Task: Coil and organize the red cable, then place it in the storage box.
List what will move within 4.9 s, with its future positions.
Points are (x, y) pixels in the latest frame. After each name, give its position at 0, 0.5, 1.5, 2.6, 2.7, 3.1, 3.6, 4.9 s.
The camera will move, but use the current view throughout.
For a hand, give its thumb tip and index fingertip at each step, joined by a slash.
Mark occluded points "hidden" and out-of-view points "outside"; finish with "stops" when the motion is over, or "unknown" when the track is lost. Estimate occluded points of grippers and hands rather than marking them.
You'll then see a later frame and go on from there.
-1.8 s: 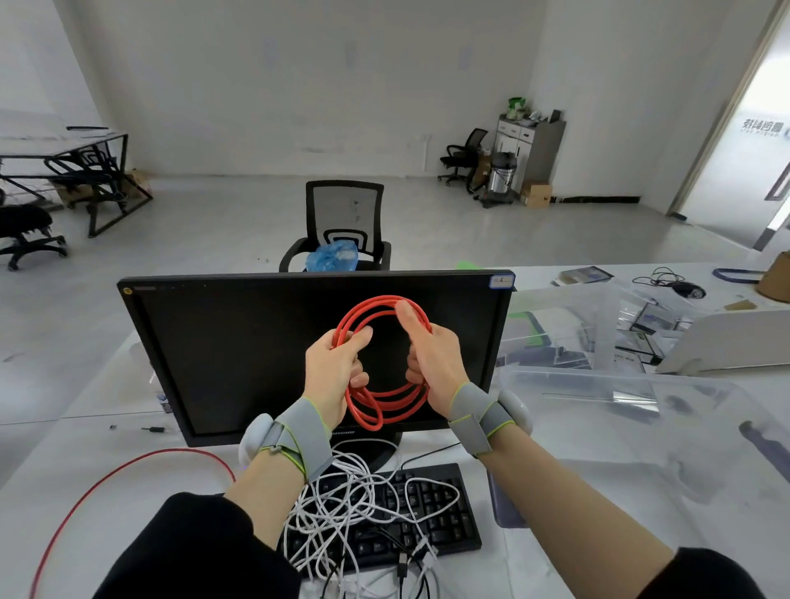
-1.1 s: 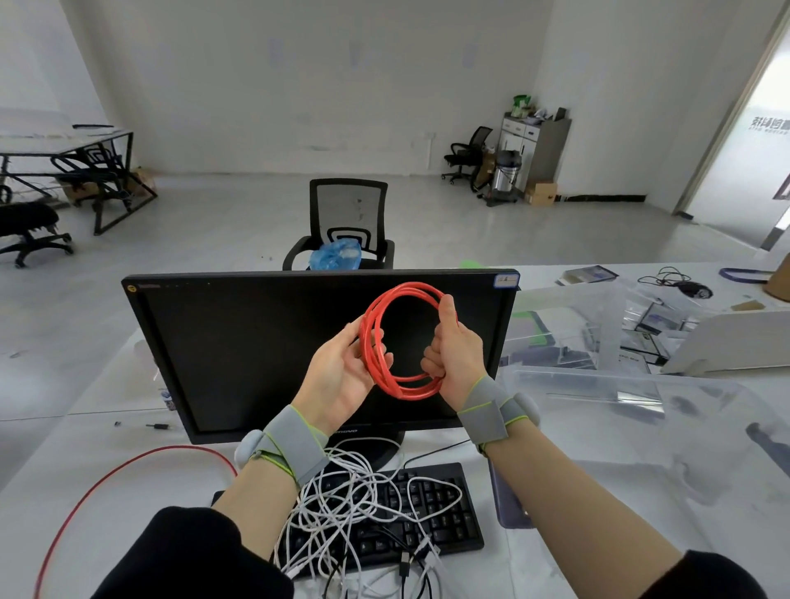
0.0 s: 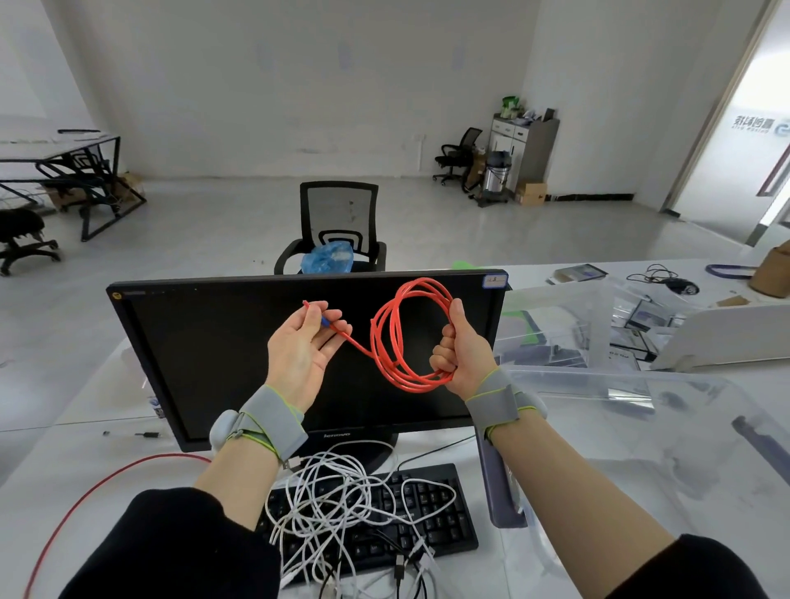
coiled red cable: (412, 336) (415, 341) (405, 348) (405, 341) (407, 337) (424, 337) (448, 340) (390, 331)
left hand: (316, 306)/(329, 301) (378, 319)/(357, 298) (350, 322)/(363, 304) (397, 346)/(406, 337) (392, 338)/(404, 331) (338, 295)/(353, 294) (326, 284)/(336, 285) (398, 344)/(384, 330)
right hand: (453, 301)/(449, 335) (456, 307)/(447, 339) (443, 311)/(439, 330) (432, 292)/(427, 320) (435, 290)/(430, 316) (468, 308)/(463, 326) (493, 328)/(486, 342) (408, 290)/(411, 329)

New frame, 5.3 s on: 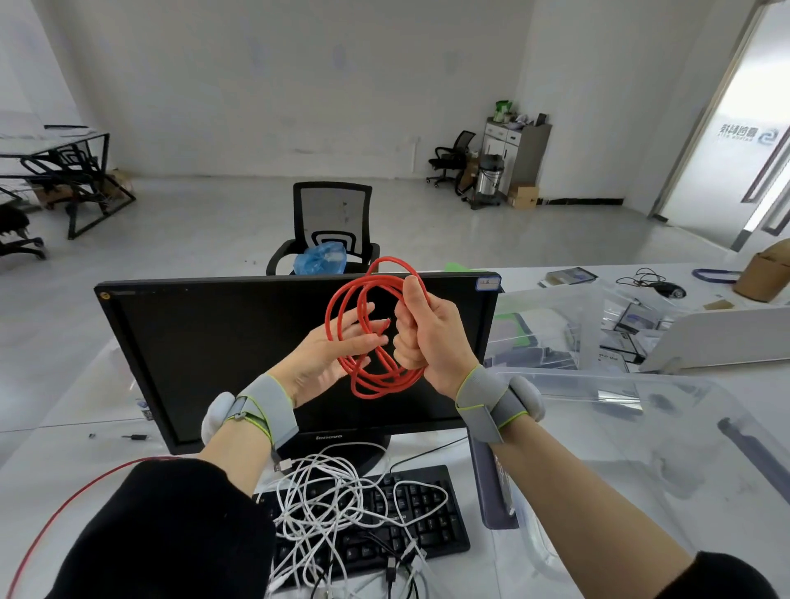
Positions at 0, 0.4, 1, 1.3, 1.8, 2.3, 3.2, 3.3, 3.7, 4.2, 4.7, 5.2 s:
coiled red cable: (374, 330) (383, 328) (391, 336) (386, 328) (381, 329) (367, 327) (420, 313) (426, 313) (425, 313) (447, 309) (454, 313) (441, 323)
left hand: (387, 342)/(381, 311) (378, 330)/(360, 330) (382, 338)/(321, 342) (361, 321)/(387, 349) (392, 351)/(380, 363) (353, 348)/(353, 334) (377, 300)/(408, 326) (390, 321)/(413, 322) (405, 351)/(415, 347) (367, 364)/(375, 371) (381, 358)/(389, 369) (382, 339)/(386, 342)
right hand: (408, 278)/(412, 324) (431, 276)/(424, 319) (441, 282)/(432, 323) (441, 276)/(432, 316) (421, 280)/(419, 320) (405, 278)/(401, 320) (474, 285)/(470, 309) (477, 290)/(474, 311) (480, 292)/(476, 312) (507, 276)/(497, 294) (510, 286)/(499, 305) (471, 269)/(466, 294)

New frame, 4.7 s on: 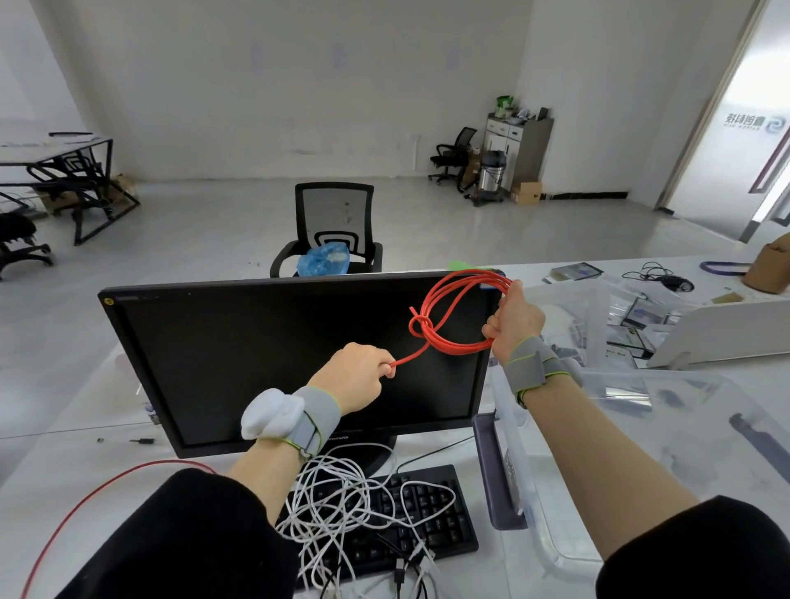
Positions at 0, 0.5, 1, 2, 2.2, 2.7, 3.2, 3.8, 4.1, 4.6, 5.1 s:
coiled red cable: (458, 312) (446, 323) (420, 349) (410, 329) (404, 332) (389, 327) (410, 325) (431, 324) (432, 327) (387, 327) (366, 319)
left hand: (385, 360)/(394, 370) (386, 340)/(389, 343) (409, 364)/(390, 379) (386, 335)/(372, 321) (407, 341)/(385, 338) (369, 347)/(368, 336) (395, 347)/(393, 362) (412, 348)/(420, 342) (409, 344)/(406, 358) (378, 352)/(370, 377) (371, 354)/(362, 375)
right hand: (515, 284)/(504, 303) (475, 267)/(469, 293) (420, 297)/(436, 329) (450, 279)/(445, 313) (439, 277)/(437, 314) (417, 270)/(419, 310) (448, 272)/(448, 305) (463, 286)/(465, 316) (479, 289)/(479, 318) (411, 288)/(408, 324) (371, 317)/(365, 348)

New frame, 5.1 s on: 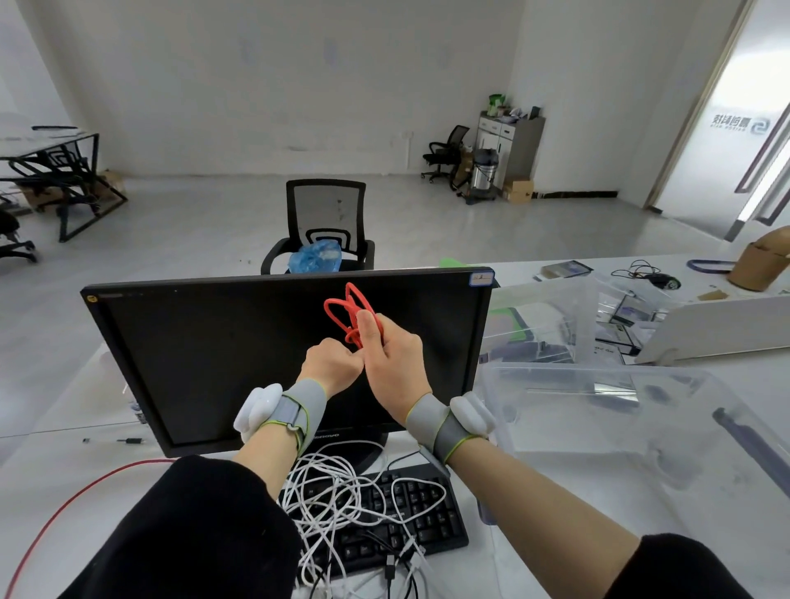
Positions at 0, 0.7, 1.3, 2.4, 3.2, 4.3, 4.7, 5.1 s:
coiled red cable: (355, 316) (416, 334) (437, 349) (461, 379) (575, 468) (537, 486) (540, 491) (542, 482)
left hand: (361, 351)/(352, 371) (385, 362)/(394, 378) (417, 373)/(418, 371) (437, 360)/(431, 367) (513, 369)/(508, 354) (507, 370)/(502, 354) stops
right hand: (360, 314)/(354, 345) (452, 286)/(443, 311) (464, 297)/(454, 321) (471, 336)/(475, 340) (547, 436)/(549, 442) (515, 444)/(527, 456) (532, 477)/(552, 458) (518, 465)/(539, 485)

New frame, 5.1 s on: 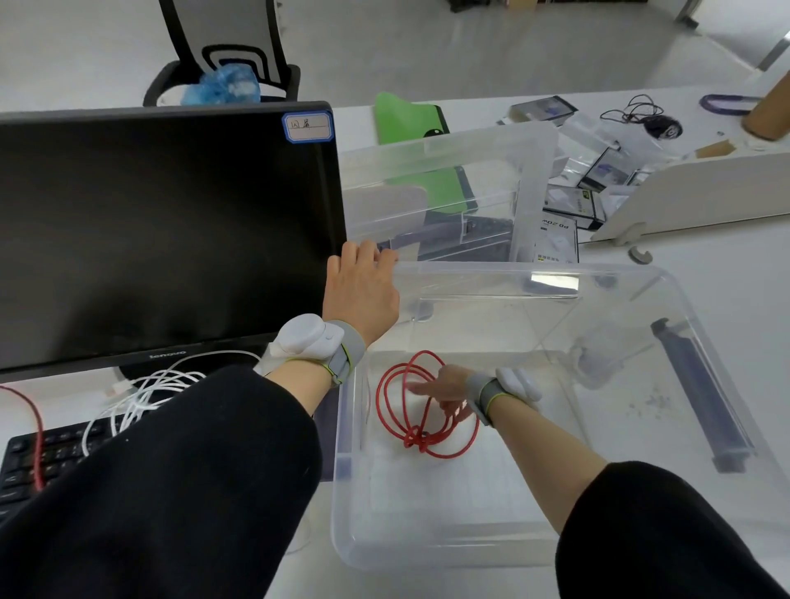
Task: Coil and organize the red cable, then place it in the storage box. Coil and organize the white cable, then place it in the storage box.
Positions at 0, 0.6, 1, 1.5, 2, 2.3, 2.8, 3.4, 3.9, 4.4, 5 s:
coiled red cable: (425, 405) (413, 385) (412, 380) (417, 388) (392, 403) stops
white USB cable: (290, 404) (290, 404) (290, 404) (290, 404) (290, 404) (290, 404) (290, 404) (263, 369) (222, 213) (203, 328) (208, 268)
left hand: (384, 274)/(386, 246) (385, 274)/(387, 247) (385, 272)/(386, 247) (386, 274)/(386, 247) (343, 296)/(357, 285) (204, 370)/(227, 366) (133, 472)/(166, 443) (173, 410)/(175, 421) (69, 345)/(65, 384) outside outside
right hand: (405, 383)/(432, 398) (401, 413)/(394, 405) (432, 401)/(415, 398) (434, 400)/(418, 384) (394, 324)/(409, 327) (295, 274)/(302, 285) (235, 439)/(237, 425) (202, 375)/(203, 381) (227, 245)/(197, 250) (177, 372)/(172, 382) (96, 253)/(106, 283)

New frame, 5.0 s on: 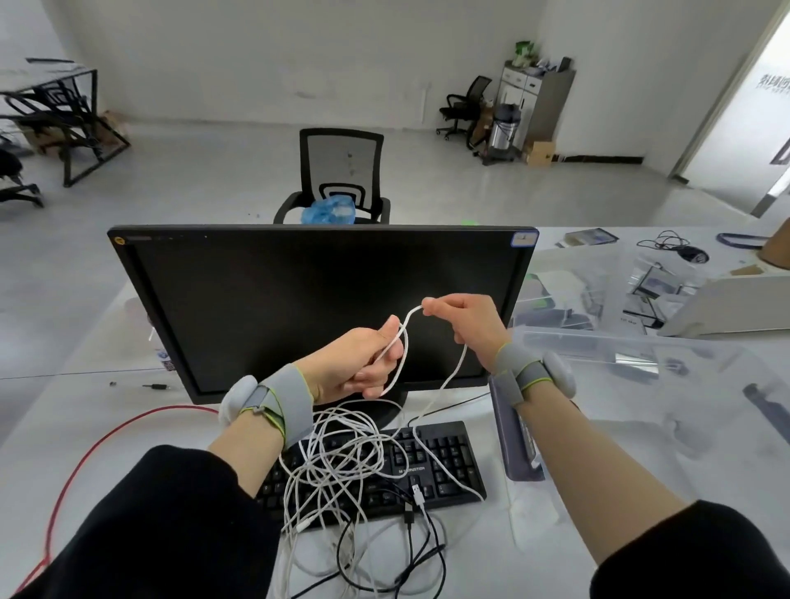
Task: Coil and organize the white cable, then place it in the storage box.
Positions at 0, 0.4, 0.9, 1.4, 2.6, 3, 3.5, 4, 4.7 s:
white USB cable: (410, 324) (347, 336) (389, 329) (390, 347) (355, 283) (333, 301) (360, 291) (380, 322) (428, 327)
left hand: (395, 309)/(397, 355) (323, 275)/(324, 270) (373, 296)/(368, 334) (378, 339)/(379, 373) (335, 253)/(351, 268) (327, 268)/(345, 265) (355, 283)/(373, 301) (367, 273)/(371, 311) (421, 296)/(423, 320)
right hand: (423, 297)/(421, 314) (368, 369)/(364, 382) (426, 302)/(423, 310) (394, 333)/(402, 340) (399, 318)/(391, 325) (367, 335)/(375, 347) (410, 271)/(407, 276) (392, 293)/(380, 316) (423, 301)/(420, 318)

